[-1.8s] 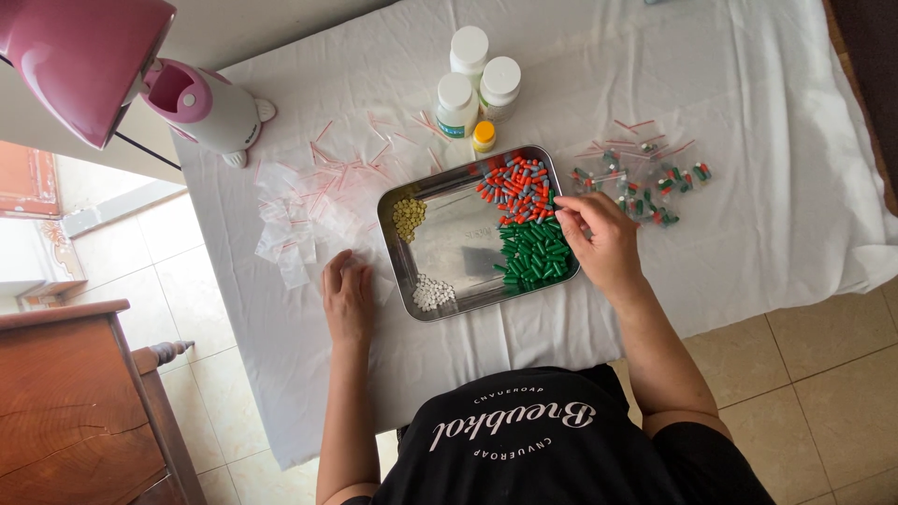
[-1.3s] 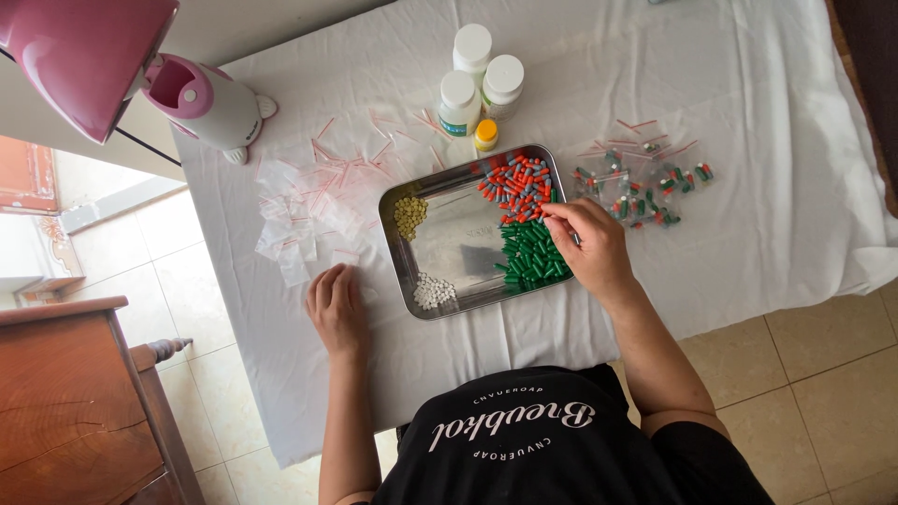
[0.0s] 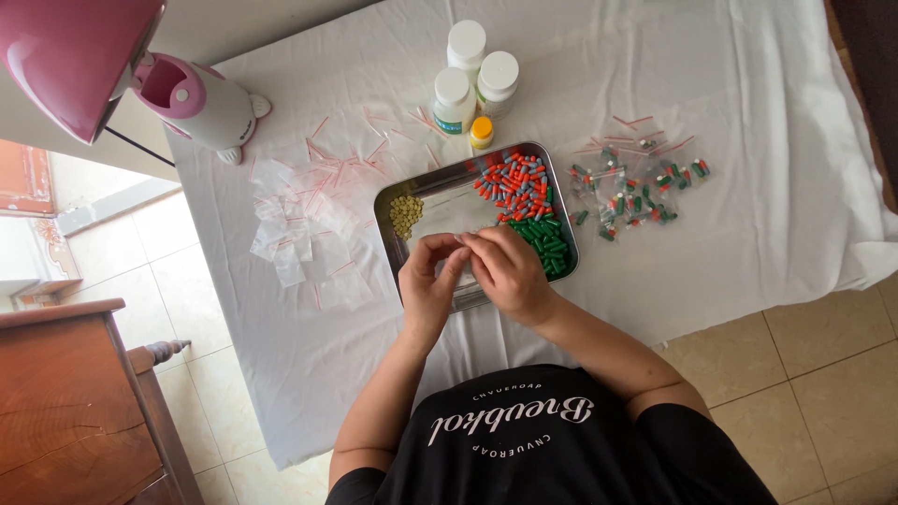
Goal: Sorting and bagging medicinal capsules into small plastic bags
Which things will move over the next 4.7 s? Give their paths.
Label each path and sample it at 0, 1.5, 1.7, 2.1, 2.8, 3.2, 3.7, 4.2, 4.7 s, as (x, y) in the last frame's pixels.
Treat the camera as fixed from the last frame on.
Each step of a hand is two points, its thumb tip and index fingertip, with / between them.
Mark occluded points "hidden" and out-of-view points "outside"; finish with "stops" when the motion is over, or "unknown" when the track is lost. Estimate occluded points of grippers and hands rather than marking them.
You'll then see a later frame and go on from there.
small clear zip bag with red seal: (457, 244) (444, 233) (443, 236) (442, 243) (466, 264) (459, 281) (469, 272) (443, 269) (456, 263)
left hand: (467, 250)/(457, 239) (455, 243)/(451, 244) (453, 246)/(446, 250) (444, 258)/(437, 265) (474, 279)/(474, 252) (476, 286)/(476, 265) (478, 278)/(474, 257) (457, 269)/(448, 248) (471, 269)/(460, 243)
right hand: (468, 244)/(461, 237) (458, 241)/(457, 239) (456, 243)/(459, 243) (454, 245)/(448, 243) (478, 260)/(482, 259) (471, 268)/(485, 270) (487, 263)/(490, 263) (499, 272)/(501, 261) (481, 264)/(477, 251)

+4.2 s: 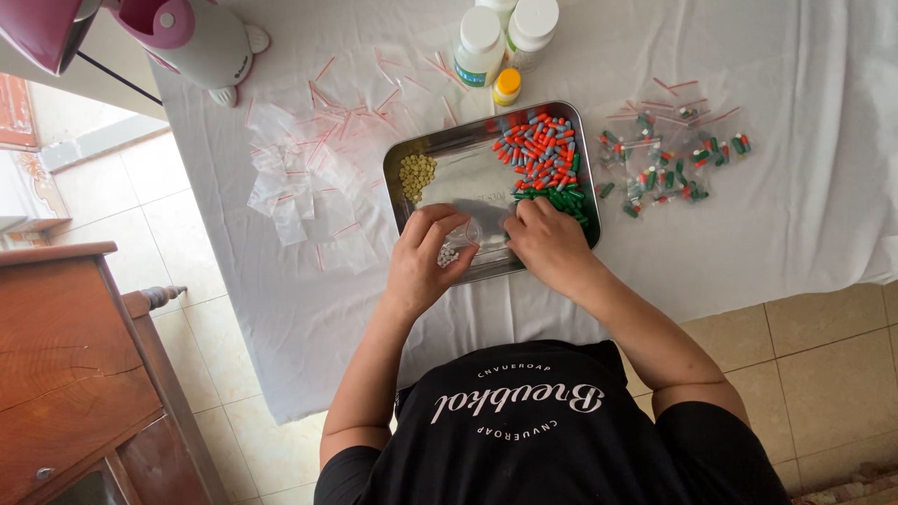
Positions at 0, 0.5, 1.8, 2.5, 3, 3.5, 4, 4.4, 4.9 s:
small clear zip bag with red seal: (459, 240) (473, 234) (469, 230) (448, 232) (361, 231) (381, 230) (439, 237) (442, 242) (411, 230)
orange and grey capsule: hidden hidden (486, 220) (409, 230) (353, 237) (373, 236) hidden hidden hidden
left hand: (473, 241)/(466, 218) (488, 241)/(479, 213) (485, 236)/(477, 208) (465, 241)/(450, 213) (381, 230)/(354, 210) (400, 231)/(377, 207) (454, 245)/(442, 218) (464, 250)/(453, 224) (426, 238)/(406, 210)
right hand: (513, 243)/(517, 232) (500, 237)/(497, 223) (489, 223)/(483, 213) (472, 221)/(469, 222) (439, 198)/(433, 190) (432, 179)/(436, 180) (458, 230)/(460, 224) (459, 234)/(459, 231) (469, 263)/(462, 252)

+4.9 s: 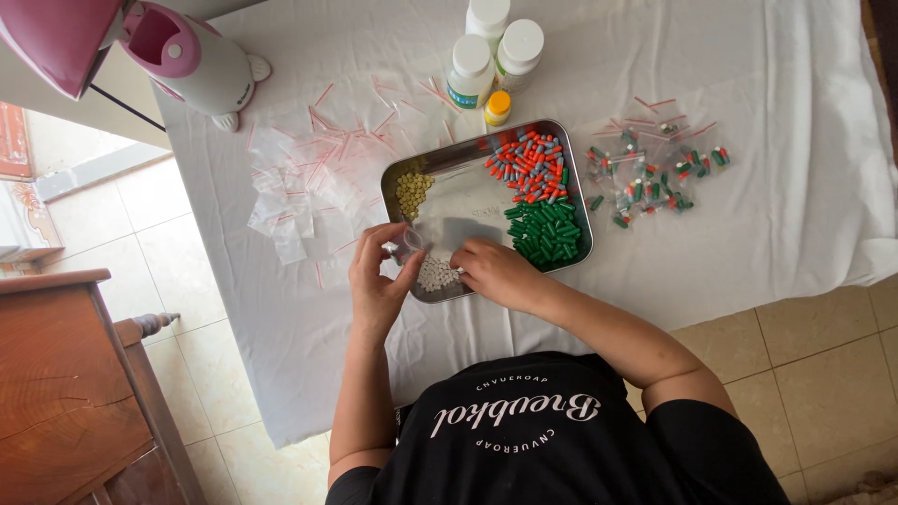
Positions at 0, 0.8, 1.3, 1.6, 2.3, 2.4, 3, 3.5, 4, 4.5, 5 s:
small clear zip bag with red seal: (408, 244) (413, 245) (415, 245) (438, 249) (459, 247) (468, 242) (476, 245) stops
left hand: (423, 251)/(403, 225) (431, 251)/(413, 227) (433, 252)/(415, 228) (454, 259)/(437, 233) (476, 255)/(463, 228) (473, 260)/(461, 233) (490, 256)/(487, 248) (480, 253)/(474, 248) (479, 255)/(475, 252) (475, 249)/(469, 248) (477, 248)/(470, 249)
right hand: (465, 277)/(458, 266) (456, 269)/(458, 265) (455, 271)/(460, 266) (469, 242)/(468, 237) (473, 252)/(470, 248) (482, 242)/(477, 239) (483, 242)/(483, 240) (482, 251)/(485, 256) (481, 252)/(480, 258) (483, 243)/(483, 247) (485, 243)/(487, 243)

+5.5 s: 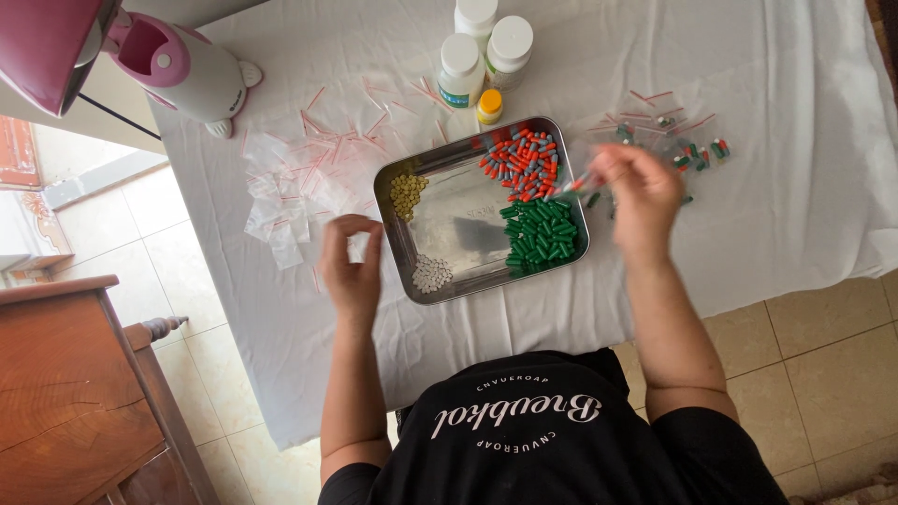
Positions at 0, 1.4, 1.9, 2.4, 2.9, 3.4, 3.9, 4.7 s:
small clear zip bag with red seal: (584, 180) hidden (605, 168) stops
small clear zip bag with red seal: hidden (330, 241) (450, 239) (462, 229) (457, 221) (454, 219) (447, 215) (446, 214)
left hand: (377, 224)/(374, 226) (334, 247)/(316, 220) (452, 254)/(439, 222) (466, 236)/(460, 225) (460, 235)/(460, 225) stops
right hand: (605, 153)/(599, 150) (576, 172)/(574, 155) (460, 252)/(457, 247) (469, 233)/(462, 227) stops

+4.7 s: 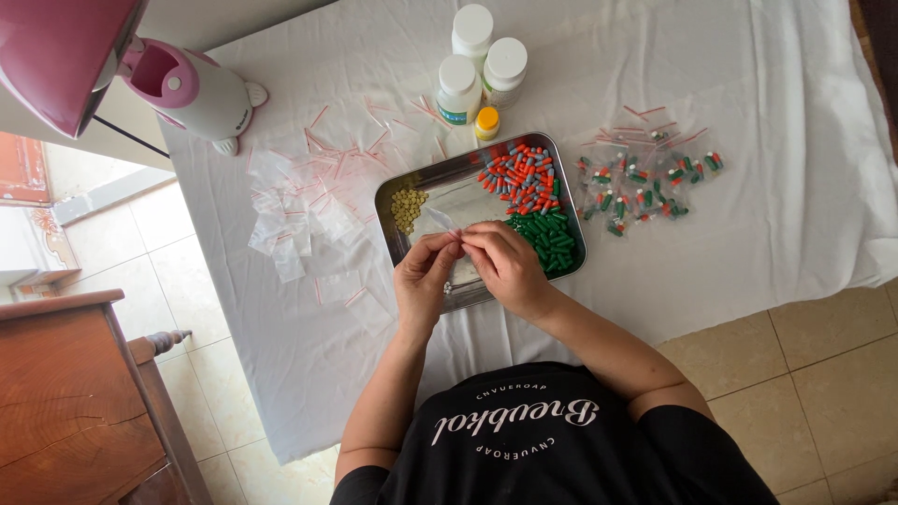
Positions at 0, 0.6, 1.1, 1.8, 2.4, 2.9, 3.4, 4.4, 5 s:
small clear zip bag with red seal: (446, 227) (450, 232) (444, 237) (460, 252) (465, 258) (460, 271) (456, 268) (459, 272) (447, 252)
left hand: (455, 244)/(457, 235) (454, 245)/(453, 238) (451, 248)/(449, 254) (465, 253)/(462, 233) (481, 280)/(476, 245) (478, 279)/(474, 258) (480, 279)/(473, 254) (482, 277)/(477, 259) (465, 260)/(453, 235)
right hand: (465, 243)/(460, 240) (460, 243)/(460, 241) (454, 244)/(459, 250) (467, 241)/(465, 234) (473, 253)/(479, 258) (466, 264)/(484, 263) (471, 257)/(480, 255) (474, 286)/(477, 281) (536, 218)/(534, 211)

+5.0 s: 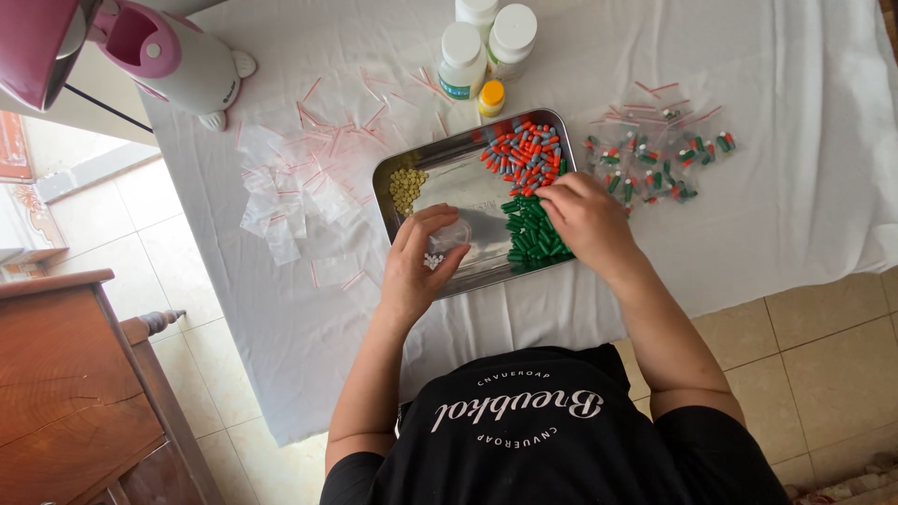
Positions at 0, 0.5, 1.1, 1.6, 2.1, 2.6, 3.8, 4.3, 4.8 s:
small clear zip bag with red seal: (449, 237) (466, 240) (471, 235) (477, 242) (461, 236) (452, 229) (449, 235) (429, 235) (377, 237)
green capsule: hidden hidden hidden (491, 232) (451, 234) (438, 230) (435, 231) (418, 236) (364, 242)
orange and grey capsule: hidden hidden hidden hidden hidden hidden (466, 223) (424, 234) (370, 244)
left hand: (468, 245)/(455, 219) (482, 246)/(473, 222) (486, 246)/(475, 221) (497, 250)/(486, 224) (478, 242)/(462, 216) (469, 234)/(451, 208) (469, 237)/(451, 211) (448, 237)/(427, 213) (396, 235)/(369, 214)
right hand: (540, 200)/(539, 193) (508, 200)/(512, 200) (511, 204)/(511, 202) (493, 233)/(487, 227) (539, 169)/(539, 159) (493, 167)/(493, 163) (466, 223)/(463, 218) (463, 199)/(454, 193) (419, 199)/(419, 195)

